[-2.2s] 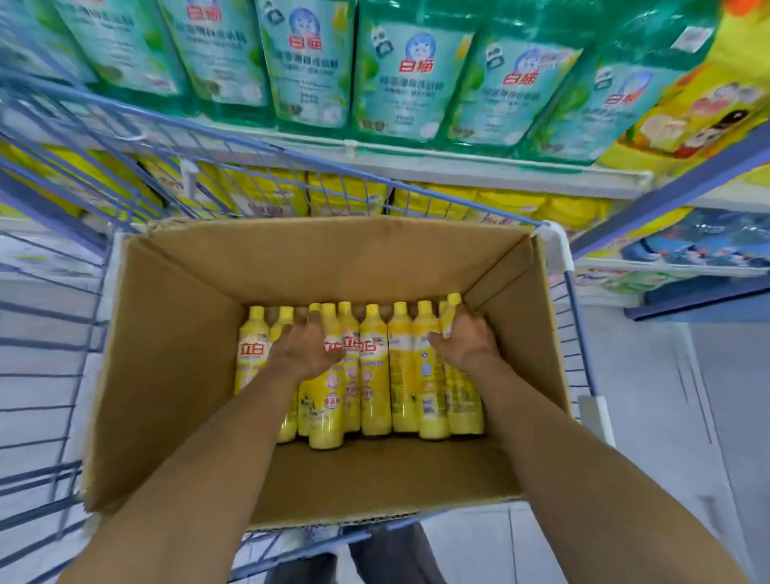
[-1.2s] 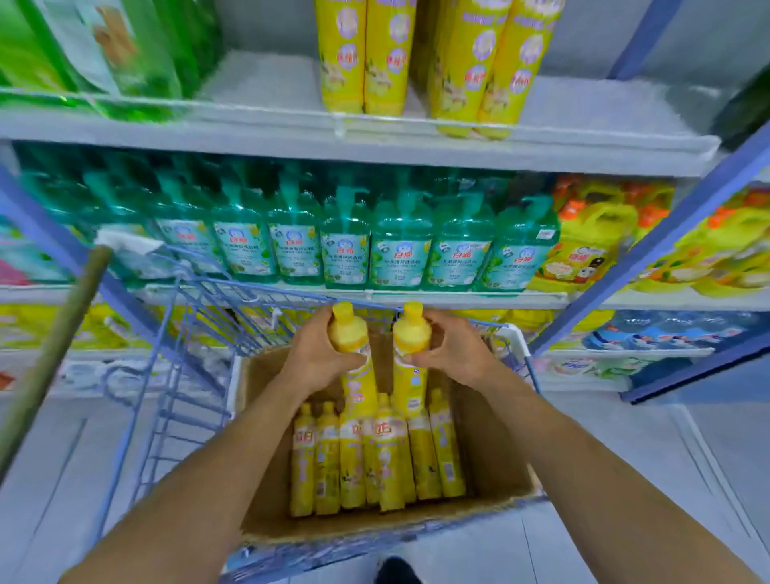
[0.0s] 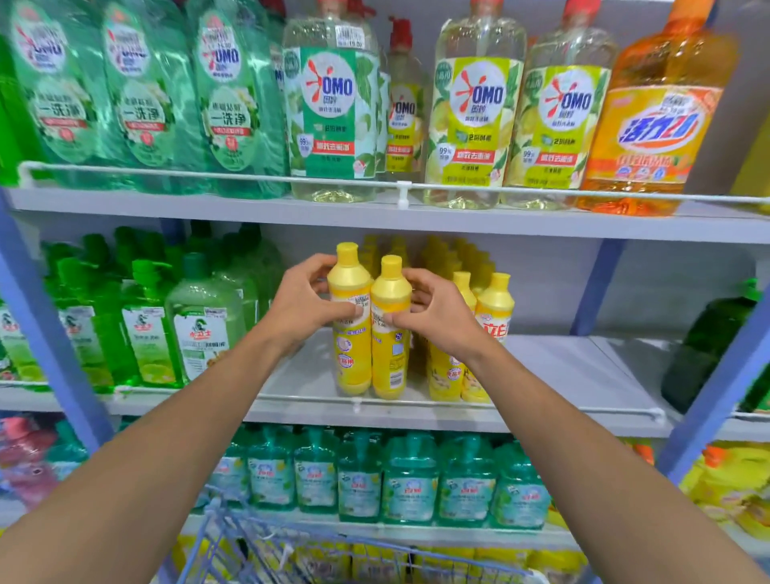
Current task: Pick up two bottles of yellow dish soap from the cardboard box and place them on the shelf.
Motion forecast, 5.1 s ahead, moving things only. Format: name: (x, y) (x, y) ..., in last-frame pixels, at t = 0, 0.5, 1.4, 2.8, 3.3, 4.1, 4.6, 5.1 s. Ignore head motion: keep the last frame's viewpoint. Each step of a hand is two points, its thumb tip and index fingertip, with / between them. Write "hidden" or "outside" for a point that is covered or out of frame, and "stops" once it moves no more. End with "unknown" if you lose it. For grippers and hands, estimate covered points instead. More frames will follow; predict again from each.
yellow dish soap bottle: (350, 320) (353, 337) (359, 339) stops
left hand: (361, 316)/(348, 272) (363, 337)/(349, 297) (375, 328)/(353, 309) (377, 340)/(355, 319) (380, 341)/(341, 320) outside/(343, 582) outside outside
right hand: (387, 323)/(398, 280) (375, 326)/(396, 296) (388, 319)/(409, 294) (387, 325)/(404, 303) (388, 323)/(403, 301) outside/(420, 552) outside outside

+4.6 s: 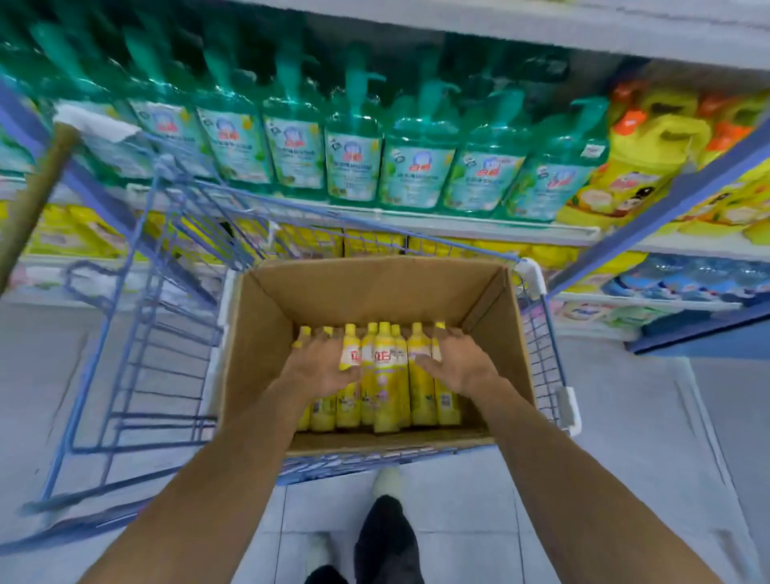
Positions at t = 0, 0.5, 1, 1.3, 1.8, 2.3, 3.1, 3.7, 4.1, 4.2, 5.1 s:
yellow dish soap bottle: (385, 378) (385, 380) (389, 372) (408, 327) (606, 108) outside outside outside outside outside outside
yellow dish soap bottle: (444, 376) (444, 372) (443, 369) (441, 331) (690, 131) outside outside outside outside outside outside
left hand: (363, 365)/(337, 339) (400, 358)/(378, 343) (402, 356)/(383, 335) (423, 333)/(413, 289) (634, 113)/outside outside outside outside outside outside outside
right hand: (417, 356)/(436, 342) (428, 351)/(443, 345) (426, 355)/(441, 336) (435, 331)/(448, 295) (650, 124)/(710, 27) outside outside outside outside outside outside

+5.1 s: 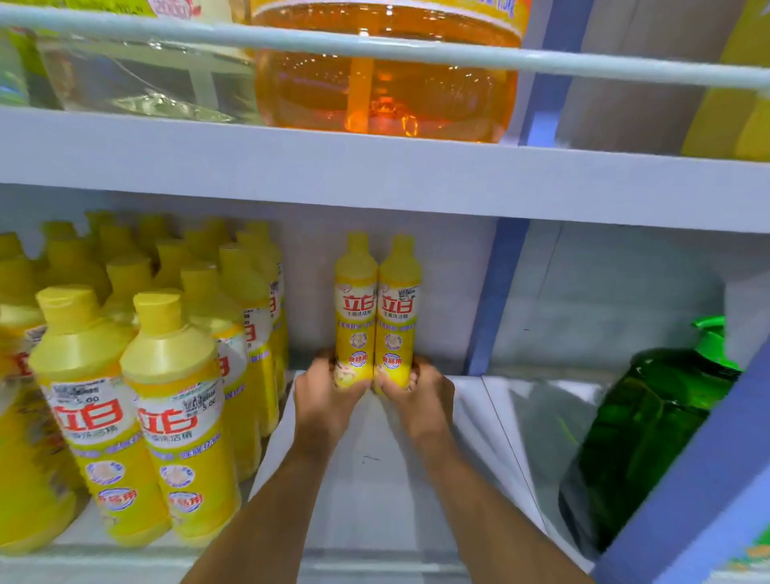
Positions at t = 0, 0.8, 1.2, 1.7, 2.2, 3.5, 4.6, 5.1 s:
left hand: (369, 379)/(350, 365) (369, 392)/(342, 368) (387, 517)/(351, 454) outside outside outside outside outside
right hand: (375, 374)/(395, 370) (391, 389)/(415, 372) (391, 485)/(428, 422) outside outside outside outside outside

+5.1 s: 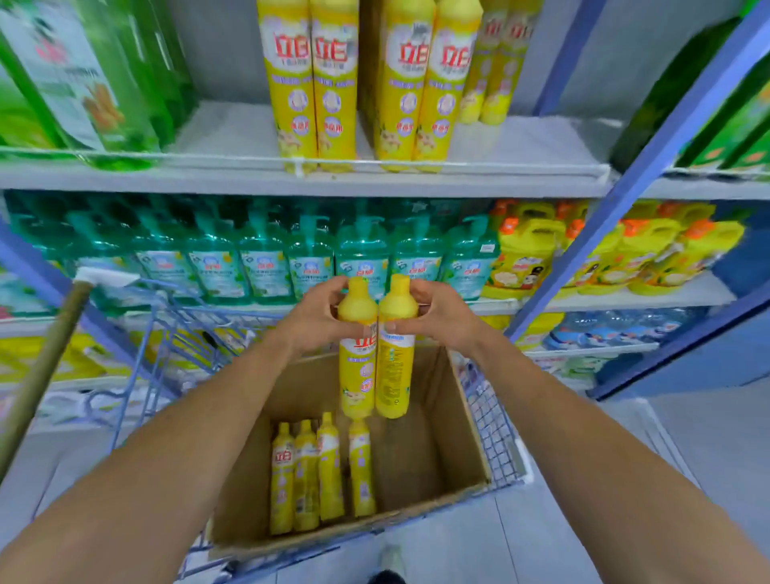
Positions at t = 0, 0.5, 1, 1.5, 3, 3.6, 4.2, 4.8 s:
yellow dish soap bottle: (357, 349) (433, 189) (577, 36) (551, 73) (525, 79) (511, 87) (486, 73) (477, 63)
yellow dish soap bottle: (396, 347) (481, 200) (604, 58) (581, 80) (557, 85) (547, 89) (517, 77) (508, 67)
left hand: (368, 340)/(360, 296) (450, 164)/(451, 99) (589, 13)/outside (561, 56)/(550, 13) (538, 87)/(519, 65) (527, 131)/(504, 101) (502, 107)/(478, 97) (498, 102)/(470, 95)
right hand: (387, 331)/(393, 303) (476, 161)/(483, 123) (598, 22)/outside (568, 55)/(579, 20) (562, 77)/(562, 57) (533, 125)/(551, 100) (502, 113)/(517, 104) (495, 103)/(509, 98)

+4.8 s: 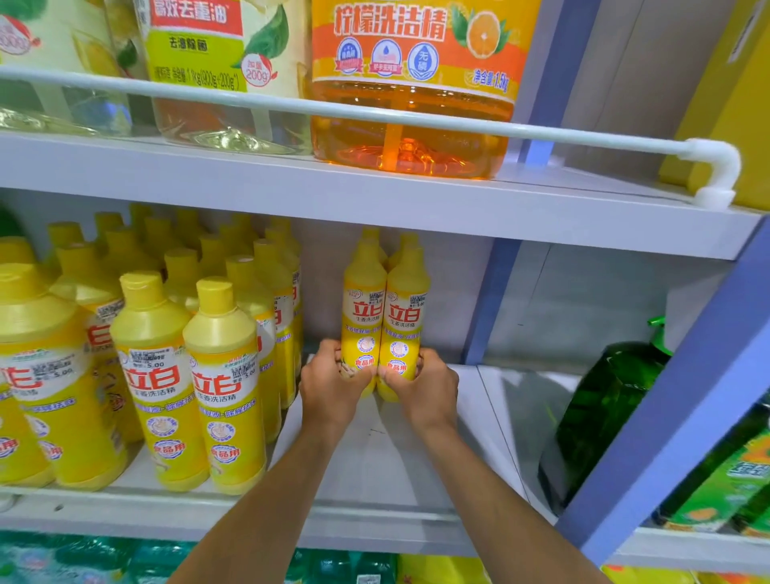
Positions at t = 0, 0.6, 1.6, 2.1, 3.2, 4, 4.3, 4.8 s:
left hand: (382, 366)/(350, 352) (368, 413)/(346, 381) outside outside outside outside outside outside
right hand: (377, 367)/(406, 355) (385, 418)/(405, 391) outside outside outside outside outside outside

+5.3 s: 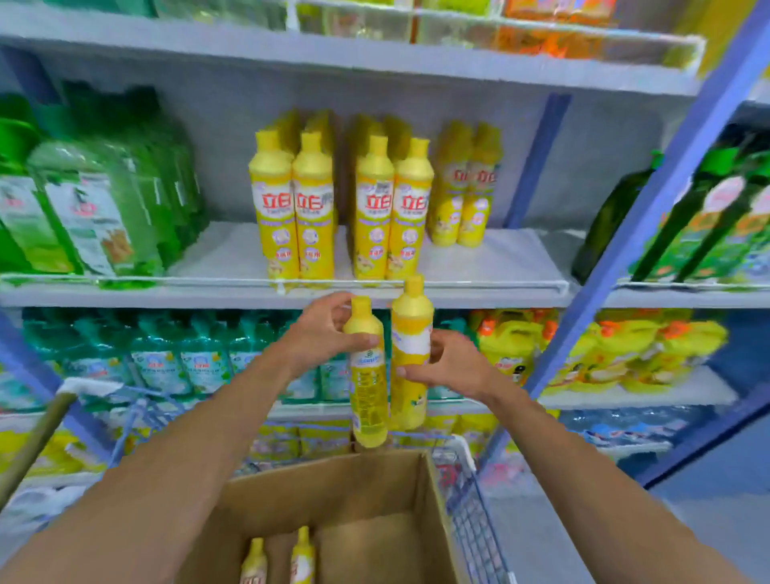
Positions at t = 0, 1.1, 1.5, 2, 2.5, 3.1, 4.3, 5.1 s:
yellow dish soap bottle: (367, 373) (504, 201) (493, 203) (473, 197) (467, 192) (463, 196) hidden hidden
yellow dish soap bottle: (411, 353) (533, 210) (520, 207) (500, 199) (495, 194) (495, 196) hidden hidden
yellow dish soap bottle: (254, 566) hidden hidden hidden hidden hidden outside outside
yellow dish soap bottle: (302, 560) hidden hidden hidden hidden hidden (286, 583) (295, 567)
left hand: (379, 341)/(368, 307) (503, 205)/(481, 174) (489, 240)/(466, 221) (472, 235)/(452, 213) (471, 229)/(443, 209) (458, 304)/(437, 276) (268, 557)/(249, 548) (292, 554)/(280, 541)
right hand: (408, 370)/(410, 351) (500, 235)/(513, 223) (491, 241)/(506, 225) (476, 238)/(491, 225) (470, 232)/(487, 223) (477, 285)/(494, 259) (287, 551)/(309, 531) (291, 559)/(306, 534)

